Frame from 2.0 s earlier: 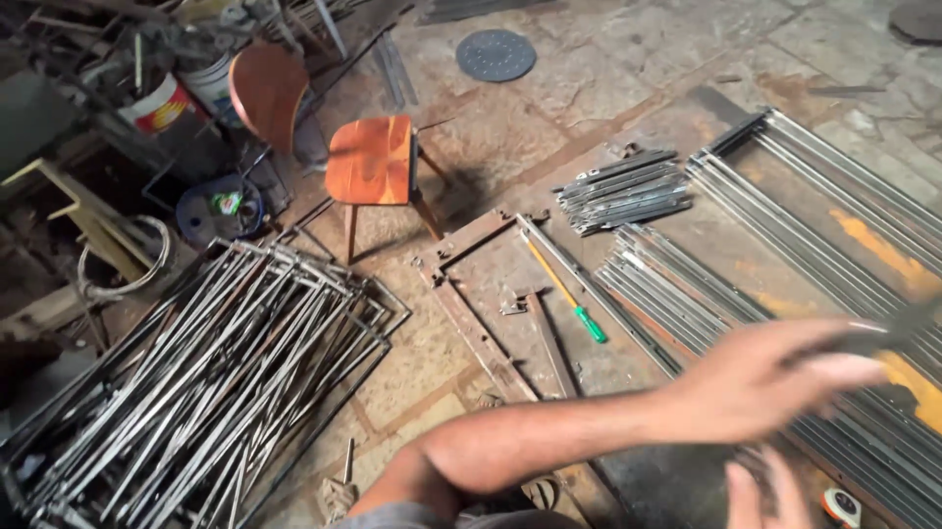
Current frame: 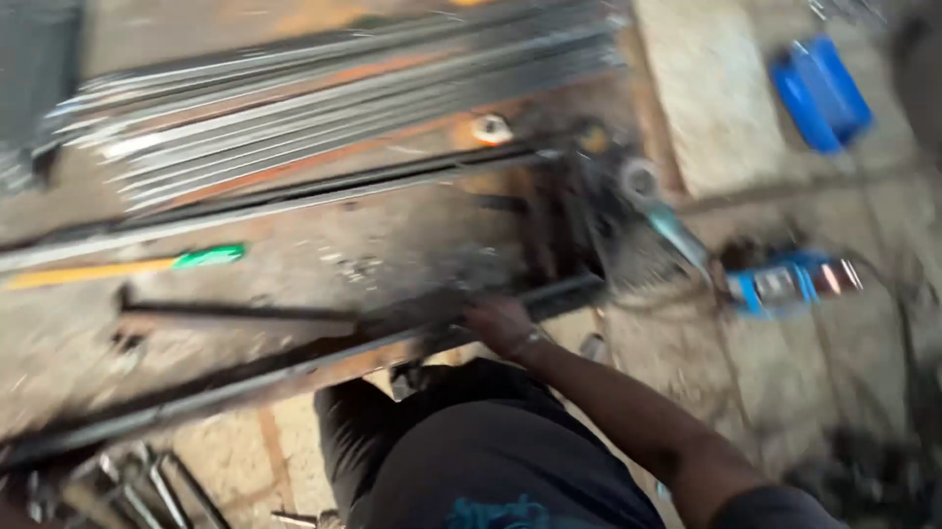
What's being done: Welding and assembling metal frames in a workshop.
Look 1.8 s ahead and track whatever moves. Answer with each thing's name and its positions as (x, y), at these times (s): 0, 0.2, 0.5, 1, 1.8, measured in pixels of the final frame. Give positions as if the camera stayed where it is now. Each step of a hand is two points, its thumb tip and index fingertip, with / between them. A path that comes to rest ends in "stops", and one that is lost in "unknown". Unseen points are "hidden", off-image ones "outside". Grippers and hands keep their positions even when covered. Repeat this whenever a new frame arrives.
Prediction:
long drilled steel tube: (302, 367) (285, 379) (292, 381) (317, 383) (352, 336)
right hand: (469, 324)/(471, 321) (458, 327)/(456, 320) (461, 331)/(459, 325) (471, 336)/(463, 322) (449, 312)/(447, 297)

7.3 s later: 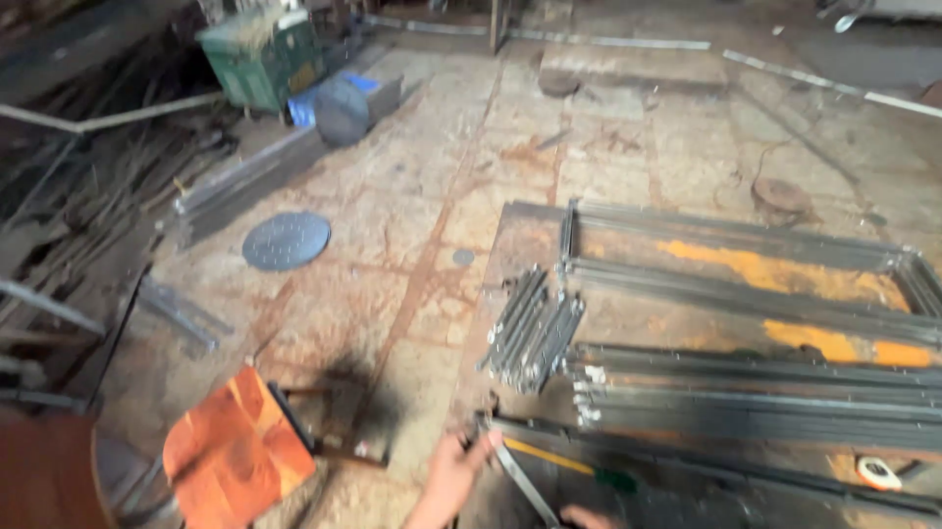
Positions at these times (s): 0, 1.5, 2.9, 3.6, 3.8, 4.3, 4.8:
long drilled steel tube: (721, 485) (721, 485) (721, 485) (616, 393) (611, 387) (606, 389) (627, 393)
short drilled steel tube: (523, 482) (479, 474) (484, 449) (482, 443) (479, 439) (471, 438) (479, 449)
left hand: (499, 441)/(498, 447) outside (485, 444)/(478, 449) (483, 448)/(472, 429) (482, 444)/(471, 430) (478, 430)/(466, 429) (481, 450)/(468, 431)
right hand: outside/(561, 523) (481, 475)/(484, 474) outside (522, 406)/(528, 398) (528, 406)/(527, 399) (504, 404)/(493, 377) (511, 407)/(489, 387)

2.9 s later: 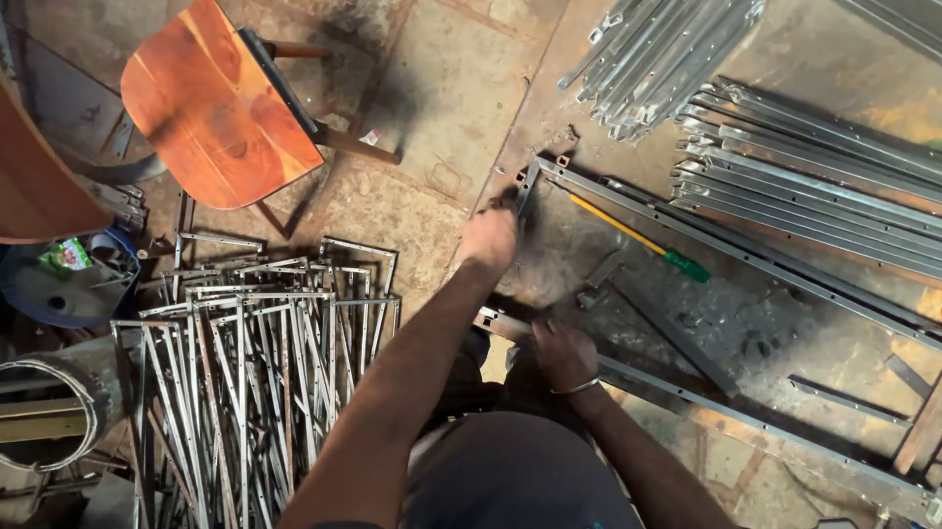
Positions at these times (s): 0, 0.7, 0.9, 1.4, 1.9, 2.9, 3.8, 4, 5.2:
long drilled steel tube: (706, 416) (667, 403) stops
long drilled steel tube: (751, 260) (734, 245) (730, 238) (731, 250) (740, 249) (708, 245) (733, 263) (729, 267) (751, 300)
short drilled steel tube: (511, 228) (512, 217) (510, 213) (501, 213) (507, 223) (502, 208) (488, 207) (488, 211) (509, 273)
left hand: (514, 221)/(504, 222) (510, 225)/(501, 198) (511, 221)/(500, 199) (510, 205)/(495, 199) (507, 225)/(496, 197) (500, 216)/(488, 183) (496, 203)/(486, 190) (498, 203)/(487, 189) (598, 184)/(570, 158)
right hand: (537, 339)/(536, 325) (578, 188)/(588, 180) (585, 190)/(587, 181) (555, 183)/(552, 142) (562, 186)/(540, 153) (528, 162)/(554, 146) (512, 156)/(541, 141) (511, 157)/(541, 140) (685, 489)/(708, 485)

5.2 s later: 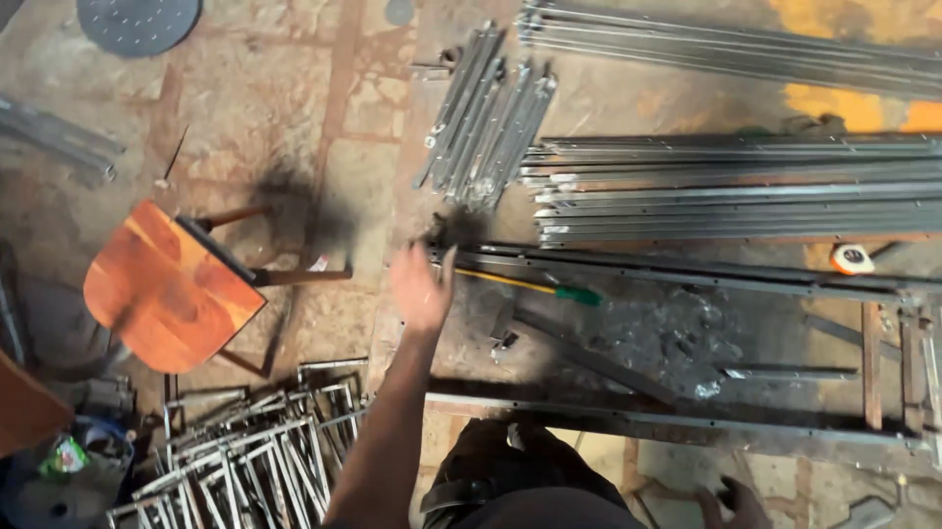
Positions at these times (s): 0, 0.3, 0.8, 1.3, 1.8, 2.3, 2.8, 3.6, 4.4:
long drilled steel tube: (655, 419) (655, 419) (655, 419) (647, 421) (686, 429) (637, 423) (598, 414) (547, 403) (547, 403)
short drilled steel tube: (790, 373) (790, 373) (790, 373) (805, 373) (916, 389) (868, 352) (858, 343) (868, 319) (882, 303)
left hand: (450, 248)/(420, 237) (459, 178)/(436, 164) (457, 190)/(425, 178) (689, 370)/(687, 347) (790, 406)/(775, 402) (733, 412)/(707, 404) (737, 415)/(716, 413) (804, 305)/(767, 311) (801, 312)/(782, 309)
right hand: (698, 480)/(722, 466) outside (712, 526)/(729, 516) (780, 429)/(784, 414) (796, 392)/(781, 386) (783, 341)/(791, 345) (776, 339)/(783, 339) (796, 360)/(797, 352) (823, 268)/(829, 262)

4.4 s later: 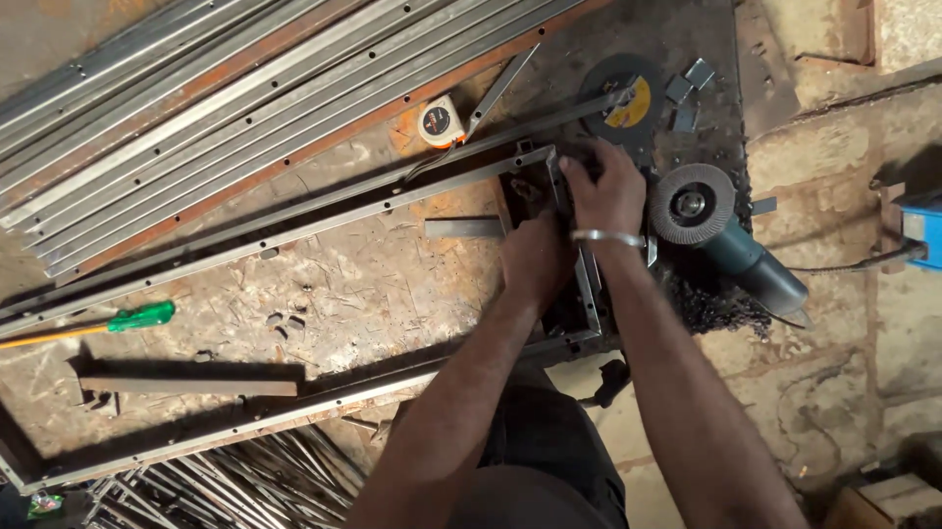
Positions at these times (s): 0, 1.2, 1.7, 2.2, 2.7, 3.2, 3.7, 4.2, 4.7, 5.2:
short drilled steel tube: (575, 242) (564, 247) (574, 256) (587, 247) (589, 248) (589, 250) (594, 251) (588, 247) (570, 218) (556, 208)
black MIG welding torch: (612, 379) (612, 379) (682, 504) (653, 293) (599, 269) (588, 270) (594, 273) (633, 283) (684, 297) (718, 318)
left hand: (573, 230)/(558, 227) (578, 225)/(550, 240) (582, 227)/(553, 236) (595, 226)/(570, 242) (594, 227)/(572, 242) (593, 224)/(572, 241) (599, 224)/(578, 242) (593, 226)/(571, 242) (578, 193)/(549, 204) (574, 204)/(530, 207)
right hand: (567, 162)/(586, 144) (606, 416)/(640, 395) (644, 502)/(649, 483) (667, 322)/(649, 333) (619, 292)/(605, 318) (610, 288)/(596, 309) (613, 289)/(600, 315) (649, 305)/(637, 317) (692, 326)/(678, 329) (723, 344)/(706, 346)

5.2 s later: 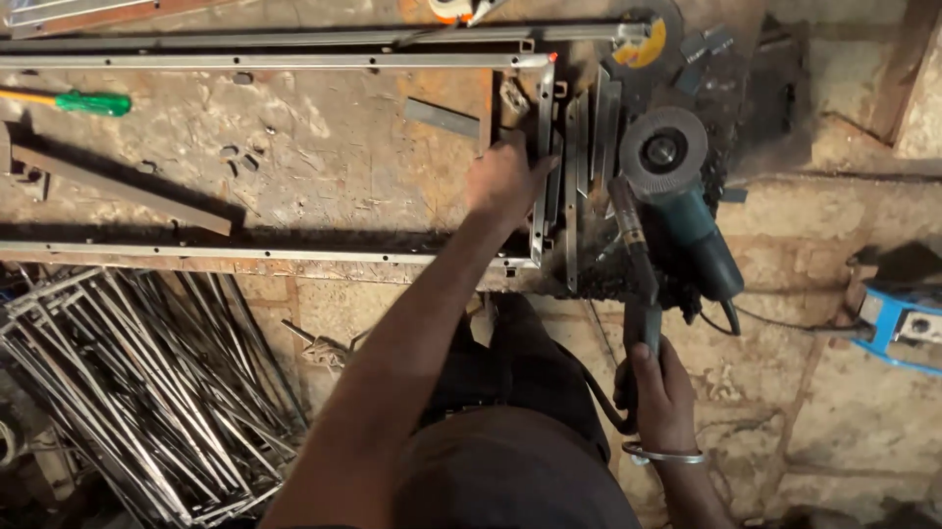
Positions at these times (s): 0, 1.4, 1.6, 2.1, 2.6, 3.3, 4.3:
short drilled steel tube: (542, 162) (555, 137) (561, 146) (571, 152) (566, 133) (568, 147) (572, 151)
black MIG welding torch: (642, 309) (553, 365) (547, 359) (541, 359) (570, 360) (548, 364) (545, 364)
left hand: (558, 161)/(517, 152) (525, 274)/(561, 235) (520, 258)/(564, 222) (513, 267)/(569, 212) (511, 277)/(568, 245) (504, 261)/(576, 208) (517, 225)/(580, 205)
right hand: (640, 340)/(629, 342) (538, 390)/(530, 389) (532, 385)/(527, 384) (525, 380)/(532, 374) (554, 382)/(538, 384) (536, 388)/(520, 396) (534, 382)/(516, 394)

